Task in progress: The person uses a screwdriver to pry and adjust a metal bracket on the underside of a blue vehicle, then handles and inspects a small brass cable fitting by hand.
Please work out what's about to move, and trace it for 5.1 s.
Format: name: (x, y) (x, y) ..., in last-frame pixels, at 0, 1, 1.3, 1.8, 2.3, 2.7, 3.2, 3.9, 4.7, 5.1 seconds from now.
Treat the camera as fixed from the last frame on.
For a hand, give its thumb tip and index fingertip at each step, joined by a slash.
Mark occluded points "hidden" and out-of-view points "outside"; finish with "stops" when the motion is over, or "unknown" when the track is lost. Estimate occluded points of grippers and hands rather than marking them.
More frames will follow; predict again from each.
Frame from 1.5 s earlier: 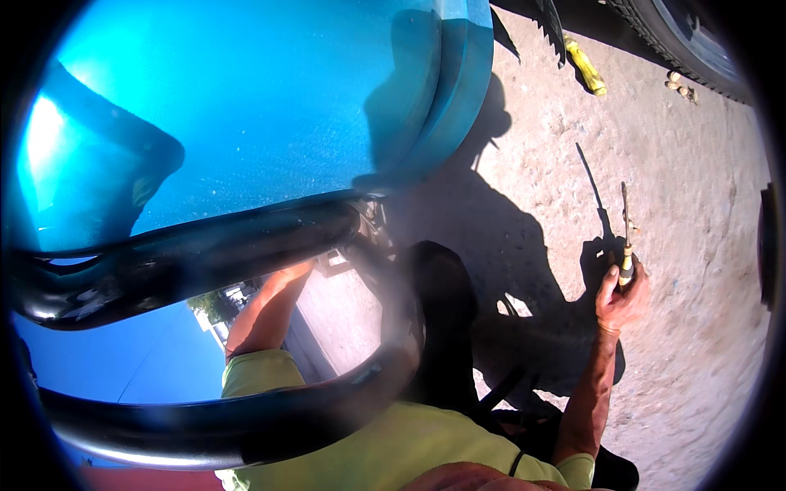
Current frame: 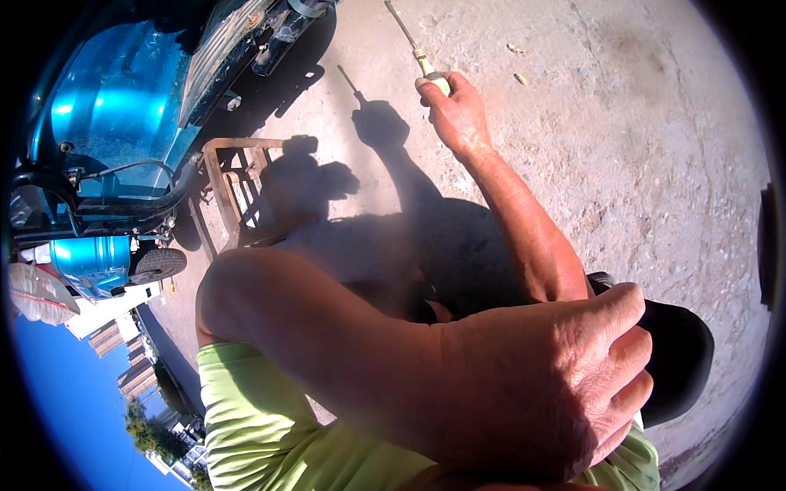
yellow and black handled screwdriver: (421, 59) (383, 71) (378, 72) (377, 69) (381, 67) (421, 7) (382, 69) stops
left hand: (562, 439)/(572, 428) (352, 17)/(362, 29) (352, 19)/(358, 29) (353, 15)/(352, 26) (355, 14)/(357, 26) (361, 8)/(380, 23) (357, 19)/(378, 31) (348, 19)/(368, 30) (354, 15)/(368, 31) (355, 17)/(367, 33)
right hand: (432, 80)/(441, 82) (393, 109)/(401, 98) (389, 107)/(383, 105) (387, 97)/(377, 105) (398, 92)/(388, 95) (442, 29)/(399, 37) (404, 92)/(385, 111) (395, 91)/(380, 107) (399, 84)/(368, 106) (395, 83)/(381, 112)

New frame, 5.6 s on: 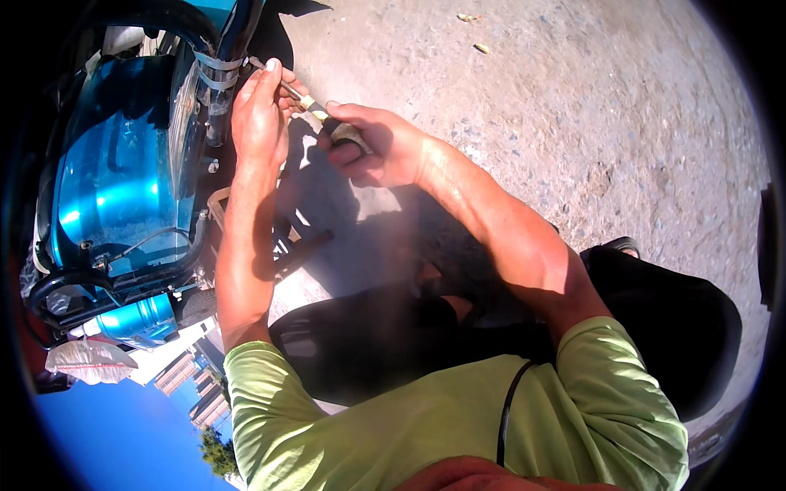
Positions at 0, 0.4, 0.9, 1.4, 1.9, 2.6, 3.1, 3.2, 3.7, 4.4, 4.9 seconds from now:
yellow and black handled screwdriver: (309, 104) (313, 100) (309, 107) (321, 101) (336, 96) (344, 93) (325, 102) (329, 101) (312, 104) stops
left hand: (273, 63)/(289, 75) (277, 62)/(292, 72) (268, 63)/(286, 74) (285, 69)/(303, 76) (234, 82)/(214, 64) (224, 48)/(218, 60) (213, 55)/(208, 68) (206, 65)/(205, 75) (278, 68)/(293, 71) stops
right hand: (328, 107)/(325, 147) (333, 121)/(346, 123) (327, 111)/(313, 141) (337, 117)/(343, 131) (347, 111)/(348, 125) (355, 109)/(356, 124) (344, 120)/(339, 127) (347, 122)/(344, 123) (331, 133)/(330, 125) (333, 128)/(324, 128) (336, 120)/(320, 133)

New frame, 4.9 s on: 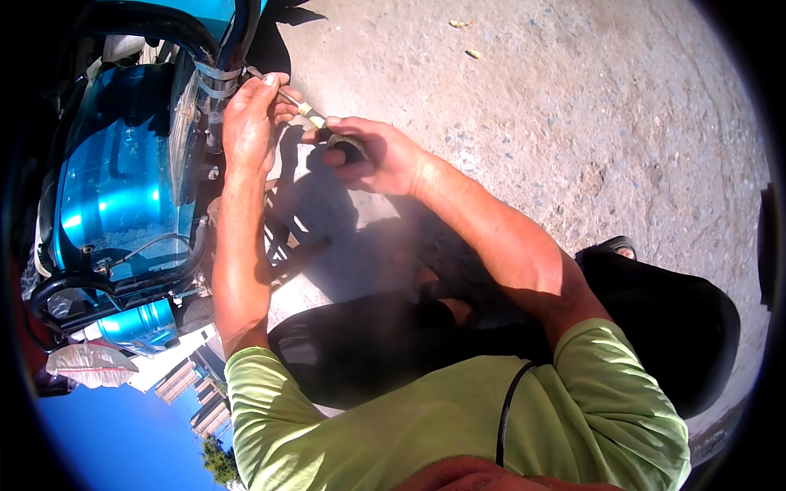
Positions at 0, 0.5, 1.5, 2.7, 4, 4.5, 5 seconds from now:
yellow and black handled screwdriver: (307, 110) (303, 117) (316, 103) (319, 104) (316, 112) (323, 101) (316, 109)
left hand: (271, 78)/(285, 80) (266, 78)/(284, 77) (270, 72)/(292, 69) (269, 71)/(293, 66) stops
right hand: (330, 127)/(314, 140) (324, 130)/(312, 144) (327, 131)/(336, 125) (336, 123)/(338, 122) (340, 123)/(322, 138) (334, 132)/(346, 124) (324, 133)/(331, 133)

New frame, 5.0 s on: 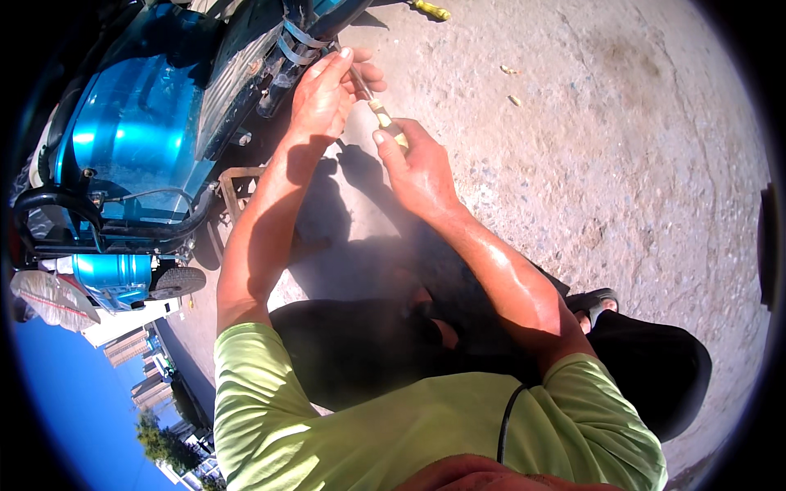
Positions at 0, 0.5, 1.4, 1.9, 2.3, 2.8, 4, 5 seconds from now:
right hand: (382, 131)/(383, 134) (385, 132)/(381, 140) (403, 122)/(369, 139) (407, 120)/(384, 134) (381, 137)/(389, 138) (392, 127)/(388, 136) (375, 140)/(368, 147) (372, 141)/(374, 150)

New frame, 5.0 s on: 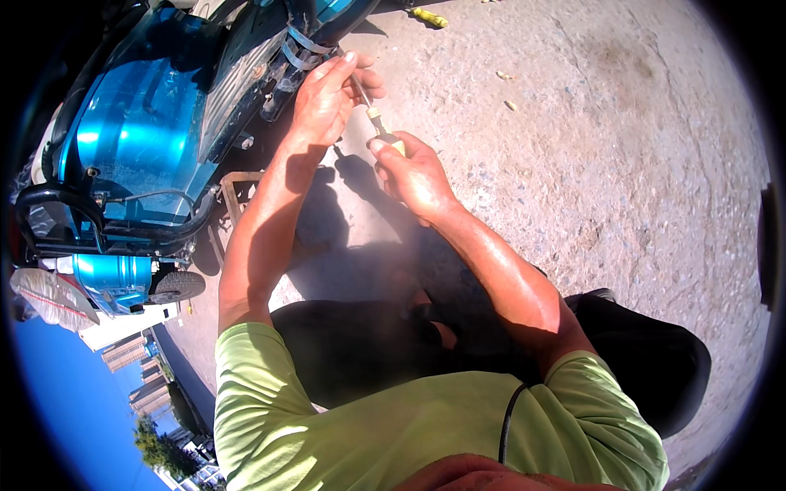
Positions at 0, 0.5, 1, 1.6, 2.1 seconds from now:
right hand: (372, 144)/(374, 153) (371, 144)/(373, 153) (370, 144)/(373, 153) (393, 134)/(369, 146) (379, 136)/(381, 143)

